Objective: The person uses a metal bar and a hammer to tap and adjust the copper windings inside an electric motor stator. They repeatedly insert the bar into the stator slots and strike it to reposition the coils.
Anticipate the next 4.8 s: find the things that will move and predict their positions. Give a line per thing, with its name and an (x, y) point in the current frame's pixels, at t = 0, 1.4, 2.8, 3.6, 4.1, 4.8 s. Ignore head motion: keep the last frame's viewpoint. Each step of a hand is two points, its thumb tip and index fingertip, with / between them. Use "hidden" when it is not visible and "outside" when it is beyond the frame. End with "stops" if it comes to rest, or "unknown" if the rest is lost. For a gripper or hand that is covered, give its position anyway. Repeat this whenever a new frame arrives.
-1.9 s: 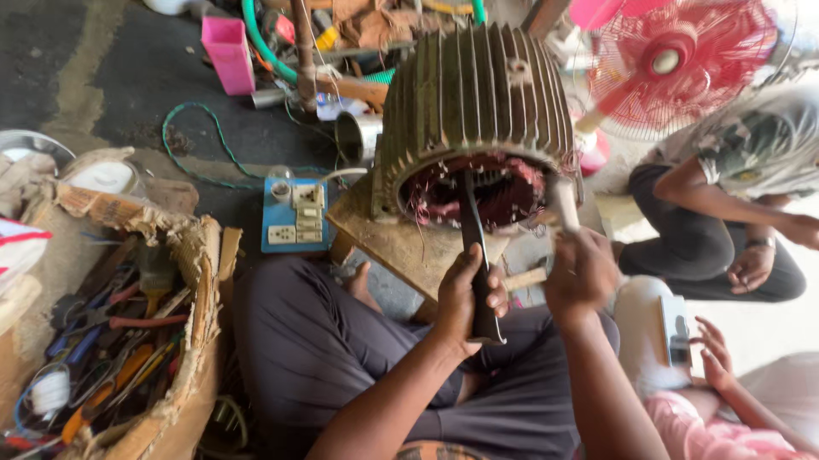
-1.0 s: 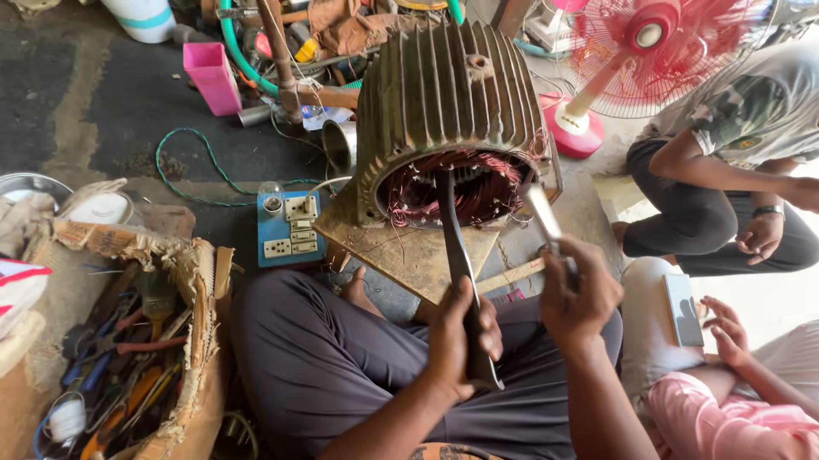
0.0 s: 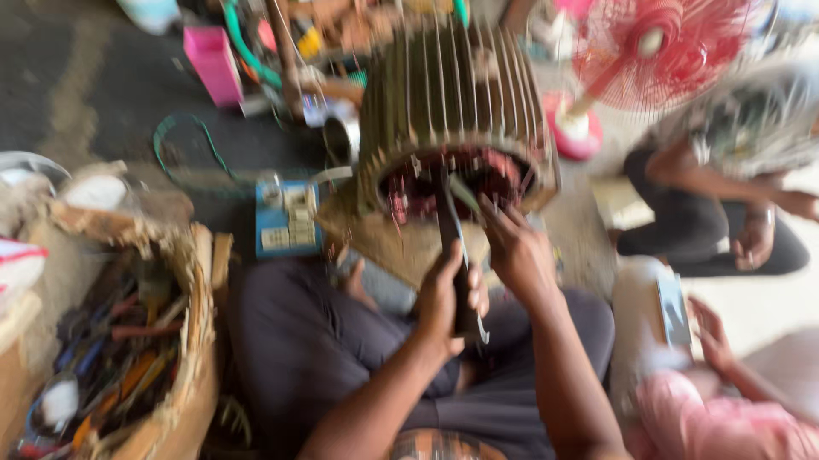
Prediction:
long flat dark metal bar: (454, 253) (473, 330) (453, 281) (448, 281) (453, 280) (544, 318)
short shiny steel rod: (473, 207) (499, 338) (469, 257) (467, 252) (467, 252) (588, 298)
left hand: (456, 248)/(470, 269) (440, 328)/(442, 353) (432, 358)/(417, 322) (300, 256)/(274, 241) (271, 148)/(268, 147) (317, 171)/(324, 169)
right hand: (493, 240)/(483, 208) (471, 349)/(490, 356) (444, 264)/(451, 267) (439, 261)/(462, 264) (451, 267)/(462, 259) (546, 323)/(570, 309)

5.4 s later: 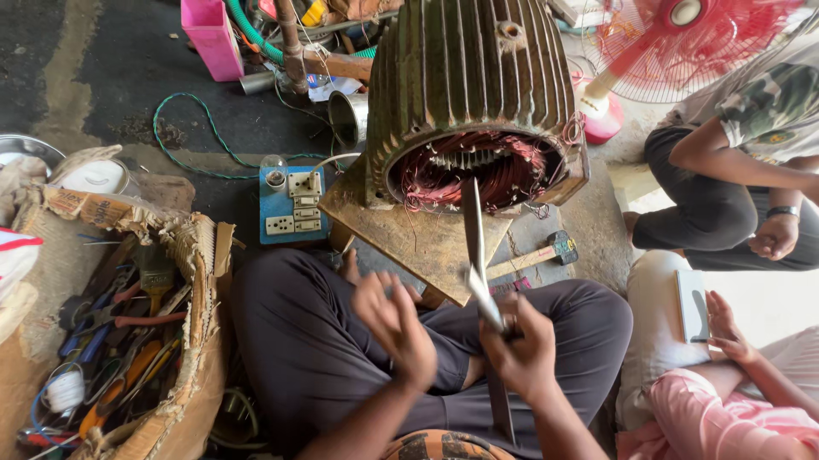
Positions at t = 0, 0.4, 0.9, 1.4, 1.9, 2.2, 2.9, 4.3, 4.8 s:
long flat dark metal bar: (486, 313) (501, 285) (493, 249) (486, 247) (490, 247) (489, 248) (488, 244) (491, 250) (492, 252)
short shiny steel rod: (488, 304) (502, 216) (542, 206) (517, 203) (512, 190) (572, 195) (544, 187) (604, 214) (560, 209)
left hand: (400, 288)/(378, 276) (492, 309)/(493, 307) (496, 259)/(507, 276) (486, 257)/(500, 274) (487, 260)/(502, 280) (487, 258)/(503, 276) (483, 255)/(500, 275) (488, 262)/(507, 282) (490, 265)/(507, 285)
right hand: (486, 320)/(491, 310) (495, 247)/(503, 236) (545, 234)/(563, 217) (531, 215)/(532, 200) (530, 220)/(522, 190) (581, 208)/(584, 201) (558, 203)/(544, 211) (587, 217)/(622, 206) (572, 214)/(581, 204)

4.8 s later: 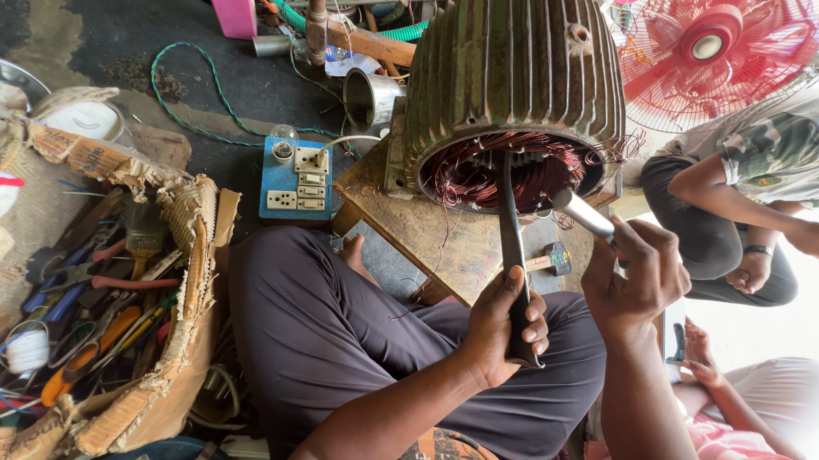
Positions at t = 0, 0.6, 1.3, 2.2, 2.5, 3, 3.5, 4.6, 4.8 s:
long flat dark metal bar: (513, 256) (512, 250) (511, 254) (509, 254) (509, 254) (506, 269) (483, 292) (556, 311) (560, 303)
short shiny steel rod: (594, 222) (543, 205) (583, 204) (595, 204) (594, 204) (551, 199) (514, 190) (519, 163) (519, 162)
left hand: (511, 268)/(523, 290) (513, 270)/(521, 287) (512, 266)/(519, 287) (509, 264)/(519, 286) (508, 263)/(519, 287) (512, 293)/(515, 311) (493, 340)/(486, 349) (511, 379)/(510, 374) (509, 382)/(510, 372)
right hand: (606, 229)/(617, 221) (558, 231)/(563, 204) (583, 227)/(602, 201) (594, 219)/(616, 201) (593, 220)/(614, 197) (554, 229)/(571, 216) (507, 192)/(511, 182) (496, 183)/(501, 175) (495, 176)/(500, 172)

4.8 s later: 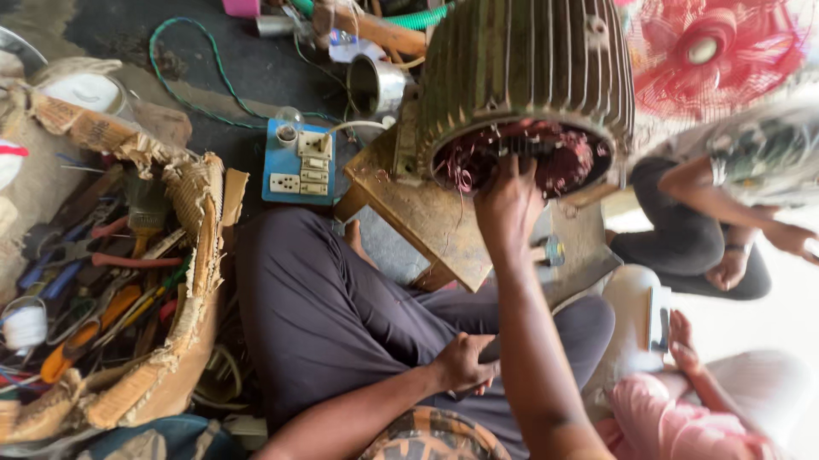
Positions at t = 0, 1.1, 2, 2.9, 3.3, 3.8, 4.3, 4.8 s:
long flat dark metal bar: (558, 294) (557, 295) (554, 312) (511, 251) stops
short shiny steel rod: (522, 156) (506, 171) hidden (557, 244) (533, 202) (527, 196) stops
left hand: (510, 370)/(509, 361) (513, 368)/(505, 369) (511, 391)/(496, 389) (511, 254)/(521, 278) (507, 248)/(517, 272) (505, 250)/(521, 272) (503, 250)/(520, 279) (503, 250)/(520, 279)
right hand: (499, 170)/(503, 166) (502, 187)/(503, 182) (592, 323)/(610, 323) (562, 265)/(582, 241) (548, 230)/(545, 200) (545, 229)/(537, 195) stops

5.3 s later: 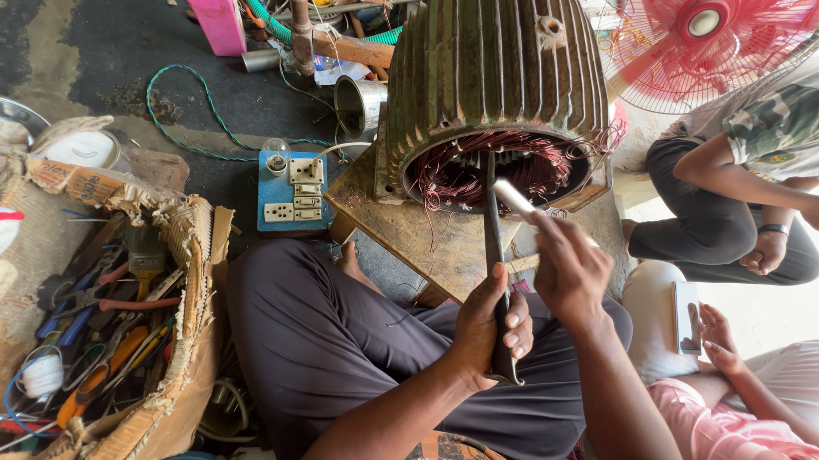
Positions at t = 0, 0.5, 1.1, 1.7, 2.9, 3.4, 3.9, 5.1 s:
short shiny steel rod: (522, 207) (528, 191) (565, 198) (566, 197) (566, 199) (565, 199) (567, 198) (571, 189)
right hand: (542, 234)/(542, 210) (550, 224)/(551, 191) (572, 222)/(587, 197) (573, 223)/(587, 198) (571, 225)/(588, 200) (570, 224)/(587, 201) (573, 225)/(590, 202) (575, 215)/(594, 194)

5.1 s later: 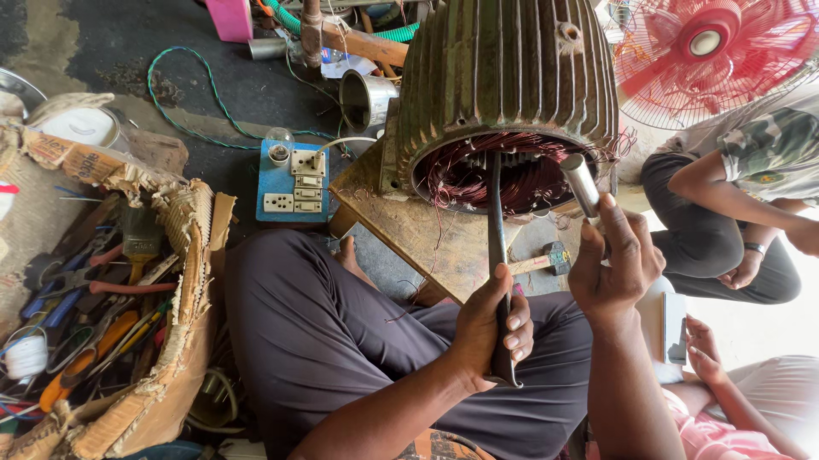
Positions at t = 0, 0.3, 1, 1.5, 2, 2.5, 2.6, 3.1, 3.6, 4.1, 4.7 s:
long flat dark metal bar: (498, 263) (498, 266) (499, 266) (500, 267) (500, 261) (497, 257) (499, 272) (501, 275) (502, 265) (499, 281) (506, 297)
short shiny steel rod: (586, 194) (573, 199) (522, 198) (520, 201) (524, 192) (520, 193) (527, 211) (519, 207) (521, 201) (544, 200) (527, 199)
left hand: (493, 269)/(510, 308) (493, 269)/(510, 306) (496, 264)/(517, 295) (497, 266)/(514, 302) (502, 271)/(516, 297) (500, 264)/(515, 299) (495, 260)/(516, 293) (496, 272)/(514, 300) (500, 274)/(513, 299) (499, 296)/(510, 318) (503, 292)/(519, 330)
right hand: (588, 220)/(609, 200) (567, 220)/(572, 192) (549, 219)/(541, 189) (542, 228)/(531, 197) (546, 228)/(541, 197) (544, 238)/(537, 200) (552, 234)/(544, 200) (556, 234)/(541, 195) (560, 240)/(549, 208) (555, 227)/(560, 195) (548, 221)/(536, 190)

